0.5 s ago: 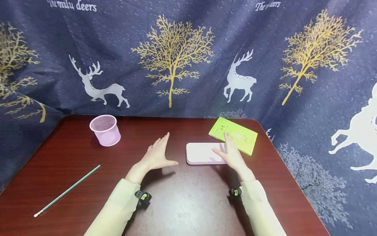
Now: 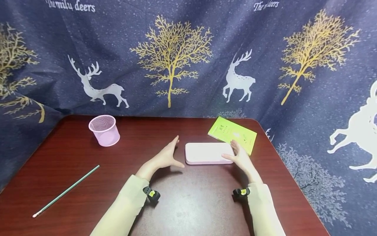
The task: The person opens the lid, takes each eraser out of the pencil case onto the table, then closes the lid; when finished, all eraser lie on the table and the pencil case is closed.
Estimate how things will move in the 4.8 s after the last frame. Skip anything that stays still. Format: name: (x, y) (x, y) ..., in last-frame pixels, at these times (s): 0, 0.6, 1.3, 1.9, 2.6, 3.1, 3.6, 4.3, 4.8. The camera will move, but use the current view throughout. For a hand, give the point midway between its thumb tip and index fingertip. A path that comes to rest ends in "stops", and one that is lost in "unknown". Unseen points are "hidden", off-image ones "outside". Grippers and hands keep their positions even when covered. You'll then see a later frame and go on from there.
pink pencil case: (209, 153) (209, 153) (212, 152) (212, 152) (212, 152) (213, 152) (213, 150) (212, 147) (212, 145)
left hand: (180, 151) (189, 152) (190, 153) (190, 153) (190, 153) (190, 151) (191, 142) (192, 133) (188, 130)
right hand: (228, 147) (228, 154) stops

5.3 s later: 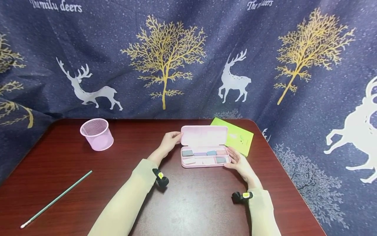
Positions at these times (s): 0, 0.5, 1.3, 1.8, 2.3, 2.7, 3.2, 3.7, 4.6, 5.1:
left hand: (181, 134) (181, 138) (180, 138) (190, 136) (213, 143) (221, 149) (223, 150) stops

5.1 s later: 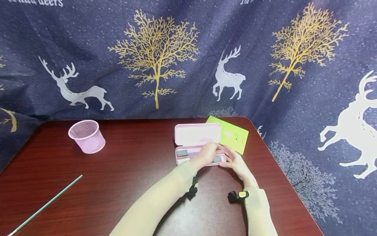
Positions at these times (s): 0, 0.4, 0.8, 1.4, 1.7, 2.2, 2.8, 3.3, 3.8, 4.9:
pink eraser: (219, 151) (219, 151) (218, 150) (203, 148) (189, 146) (172, 149) (170, 153) stops
left hand: (220, 150) (221, 150) (221, 149) (205, 146) (192, 144) (176, 146) (172, 151) (171, 153) (170, 153) (178, 147)

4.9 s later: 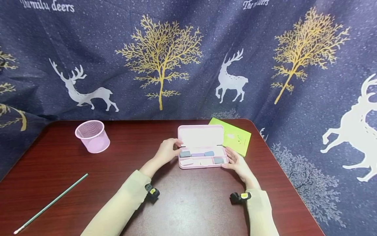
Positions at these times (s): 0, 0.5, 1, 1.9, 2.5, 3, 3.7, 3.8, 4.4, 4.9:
left hand: (181, 147) (198, 150) (209, 152) (212, 153) (213, 153) (211, 153) (212, 153) (212, 153) (211, 152) (211, 149)

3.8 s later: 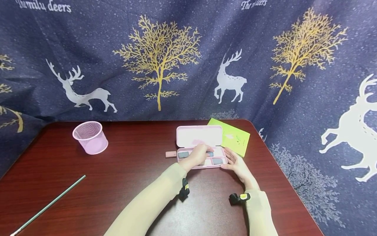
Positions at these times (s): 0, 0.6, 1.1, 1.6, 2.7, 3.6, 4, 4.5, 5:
blue eraser: (210, 154) (210, 154) (209, 151) (196, 145) (164, 151) (160, 156) stops
left hand: (211, 154) (210, 152) (209, 149) (197, 142) (165, 147) (161, 153) stops

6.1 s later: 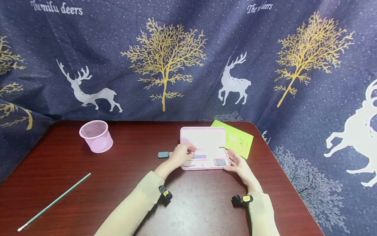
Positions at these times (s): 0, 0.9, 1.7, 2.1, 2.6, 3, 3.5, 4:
left hand: (195, 153) (203, 155) stops

